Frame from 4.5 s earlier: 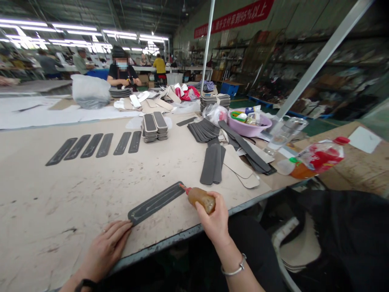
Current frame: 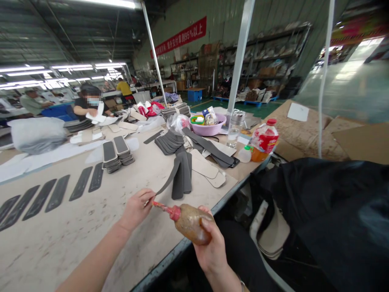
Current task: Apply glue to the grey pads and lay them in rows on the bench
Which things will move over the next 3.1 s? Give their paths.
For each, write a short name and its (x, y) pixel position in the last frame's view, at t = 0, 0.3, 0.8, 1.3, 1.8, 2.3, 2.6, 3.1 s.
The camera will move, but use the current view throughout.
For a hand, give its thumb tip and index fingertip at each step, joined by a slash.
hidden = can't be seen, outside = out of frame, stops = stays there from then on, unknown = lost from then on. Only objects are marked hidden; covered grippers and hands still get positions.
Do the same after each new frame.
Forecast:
glue bottle with red nozzle: (191, 223) (173, 239) (120, 281) (149, 243) (146, 246) (122, 287) (142, 261) (135, 264)
grey oblong pad: (170, 179) (126, 243) (119, 251) (119, 252) (118, 252) (118, 249) (117, 251) (119, 248)
left hand: (152, 198)/(157, 197) (85, 287)/(98, 279) outside outside stops
right hand: (205, 221)/(203, 213) (176, 238)/(183, 224) (124, 290)/(125, 267) (151, 249)/(154, 234) (149, 252)/(154, 235) outside/(127, 272) (145, 266)/(147, 249) (140, 272)/(140, 253)

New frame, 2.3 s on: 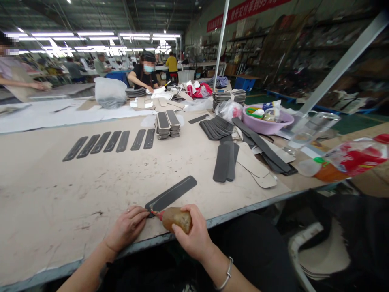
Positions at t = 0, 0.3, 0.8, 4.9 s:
glue bottle with red nozzle: (176, 220) (191, 211) (188, 210) (189, 204)
grey oblong pad: (171, 195) (170, 195) (170, 195) (62, 151)
left hand: (144, 217)/(150, 215) (144, 217)/(150, 215) (144, 216)/(150, 214) (94, 163)/(96, 167)
right hand: (179, 226)/(181, 212) (193, 215)/(196, 205) (191, 217)/(194, 205) (195, 205)/(200, 198)

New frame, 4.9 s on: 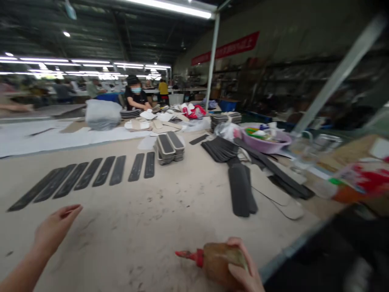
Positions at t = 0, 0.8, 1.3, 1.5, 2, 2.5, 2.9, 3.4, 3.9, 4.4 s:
glue bottle with red nozzle: (224, 262) (305, 270) (318, 271) (314, 269) (295, 272) outside outside (259, 250) outside (243, 290)
grey oblong pad: (239, 191) (239, 191) (240, 186) (242, 186) (211, 243) (205, 256) stops
left hand: (84, 204)/(86, 208) (240, 214)/(237, 212) (242, 214)/(237, 213) (245, 212)/(239, 212) (174, 270)/(179, 266) outside outside outside/(170, 290) outside/(172, 291) outside/(172, 291)
right hand: (236, 267)/(233, 248) (333, 274)/(308, 252) (344, 273)/(322, 257) (340, 274)/(319, 257) (318, 274)/(300, 255) outside/(234, 280) outside/(232, 287) (260, 256)/(264, 243) outside/(232, 291) outside/(248, 281)

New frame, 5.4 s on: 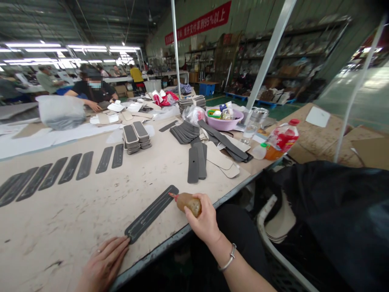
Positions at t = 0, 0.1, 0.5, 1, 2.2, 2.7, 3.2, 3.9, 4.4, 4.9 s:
glue bottle with red nozzle: (188, 204) (191, 201) (190, 203) (196, 204) hidden (219, 198) (224, 199) (230, 198) (234, 197) (226, 198)
grey oblong pad: (152, 213) (151, 213) (151, 213) (148, 206) (163, 144) stops
grey pad with small hole: (193, 165) (193, 165) (193, 165) (193, 165) (193, 165) (193, 162) (190, 155) (240, 161) (244, 169) (244, 169)
left hand: (122, 255)/(130, 242) (122, 254)/(130, 242) (125, 247)/(131, 241) (127, 223)/(129, 226) (165, 153)/(165, 157) (196, 181)/(192, 173) (184, 157)/(180, 161) (235, 165)/(229, 165) (206, 173)/(201, 167) (198, 166)/(197, 170)
right hand: (190, 207)/(193, 198) (192, 205)/(196, 195) (192, 205)/(196, 195) (197, 206)/(202, 198) unknown

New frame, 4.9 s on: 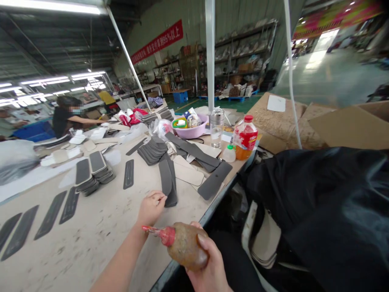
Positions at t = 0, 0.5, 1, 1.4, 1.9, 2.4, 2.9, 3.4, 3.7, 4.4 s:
glue bottle with red nozzle: (187, 245) (155, 281) outside outside (147, 266) outside outside outside (139, 287) (133, 283)
grey oblong pad: (166, 178) (104, 285) outside outside outside outside outside outside stops
left hand: (164, 196)/(166, 199) outside outside outside outside outside outside outside outside outside
right hand: (200, 237)/(195, 230) (159, 275)/(166, 254) outside outside (148, 271)/(151, 256) outside outside outside (143, 290)/(143, 275) (138, 290)/(136, 274)

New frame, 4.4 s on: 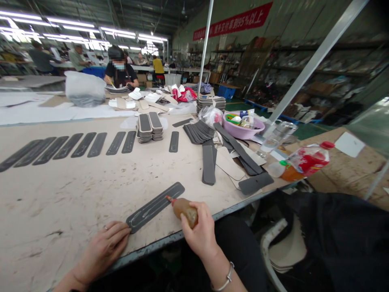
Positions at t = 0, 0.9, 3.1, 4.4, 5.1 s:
glue bottle with red nozzle: (185, 212) (196, 208) (189, 209) (220, 216) (164, 227)
grey oblong pad: (156, 207) (152, 208) hidden outside outside
grey oblong pad: (208, 164) (208, 164) (208, 164) (193, 174) (157, 205)
grey oblong pad: hidden hidden hidden (203, 189) (166, 218)
right hand: (187, 217)/(189, 207) (196, 211)/(202, 204) (198, 207)/(198, 202) (234, 217)/(229, 208) (167, 233)/(171, 219)

